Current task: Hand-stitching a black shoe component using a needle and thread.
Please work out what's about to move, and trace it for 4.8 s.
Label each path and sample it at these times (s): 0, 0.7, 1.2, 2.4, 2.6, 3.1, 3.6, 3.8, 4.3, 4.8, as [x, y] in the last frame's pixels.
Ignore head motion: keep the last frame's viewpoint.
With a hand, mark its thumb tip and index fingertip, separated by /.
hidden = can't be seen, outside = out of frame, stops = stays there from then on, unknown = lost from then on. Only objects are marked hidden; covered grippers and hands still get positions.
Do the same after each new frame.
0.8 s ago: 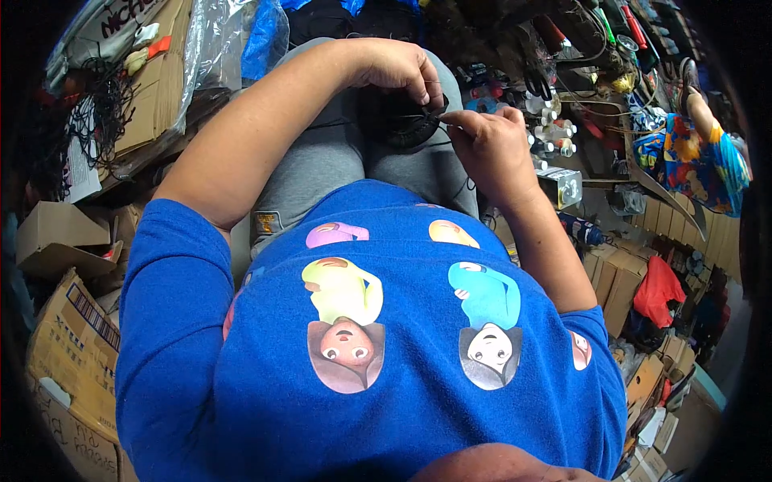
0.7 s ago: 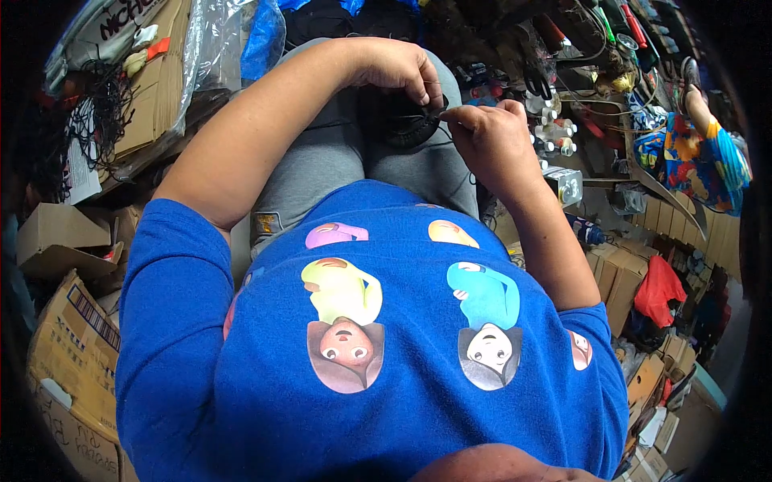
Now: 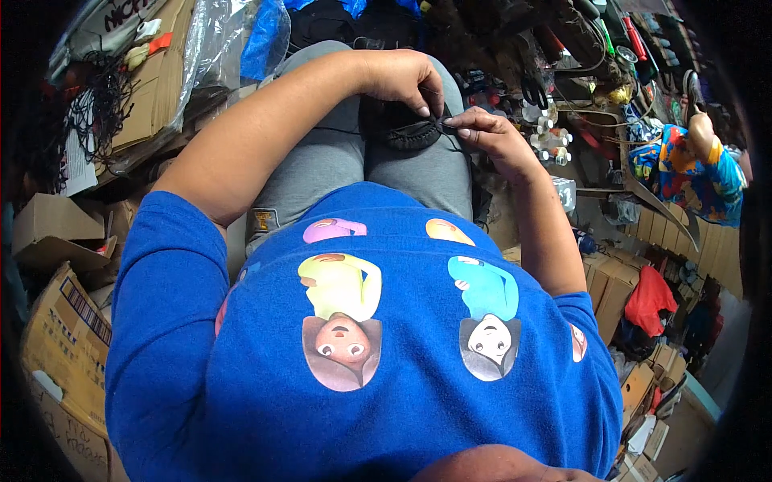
black thread: [449, 135] [443, 135] [433, 139] [441, 145] [439, 140] [432, 139] [441, 141] [443, 138] [441, 131] [447, 132]
sewing needle: hidden hidden [401, 127] [412, 117] [414, 118] [425, 121] [423, 119] [426, 121] hidden hidden
sewing needle: [439, 122] [429, 119] [421, 119] [423, 121] [422, 117] [411, 115] [411, 115] [411, 114] [411, 114] hidden
left hand: [423, 119]/[439, 116] [415, 120]/[430, 115] [372, 124]/[386, 114] [395, 109]/[413, 106] [398, 113]/[414, 109] [409, 118]/[409, 112] [415, 93]/[418, 90] [411, 109]/[413, 103] [399, 112]/[404, 105] [399, 122]/[402, 116]
right hand: [459, 136]/[446, 127] [442, 134]/[435, 124] [447, 156]/[432, 130] [444, 134]/[429, 122] [440, 135]/[427, 121] [431, 132]/[426, 120] [430, 127]/[438, 129] [429, 127]/[439, 130] [458, 149]/[454, 148] [483, 115]/[484, 106]

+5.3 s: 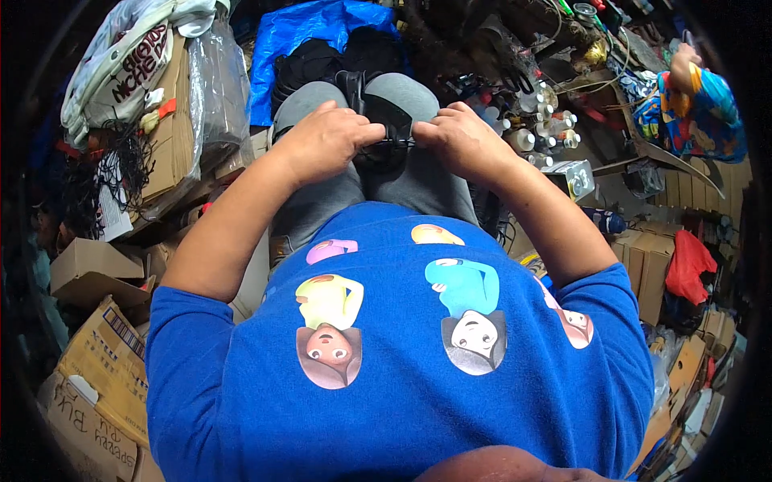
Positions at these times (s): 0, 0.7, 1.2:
left hand: [350, 142]/[362, 140] [304, 146]/[304, 147] [111, 145]/[106, 126]
right hand: [438, 142]/[429, 138] [462, 129]/[451, 126] [596, 180]/[598, 168]

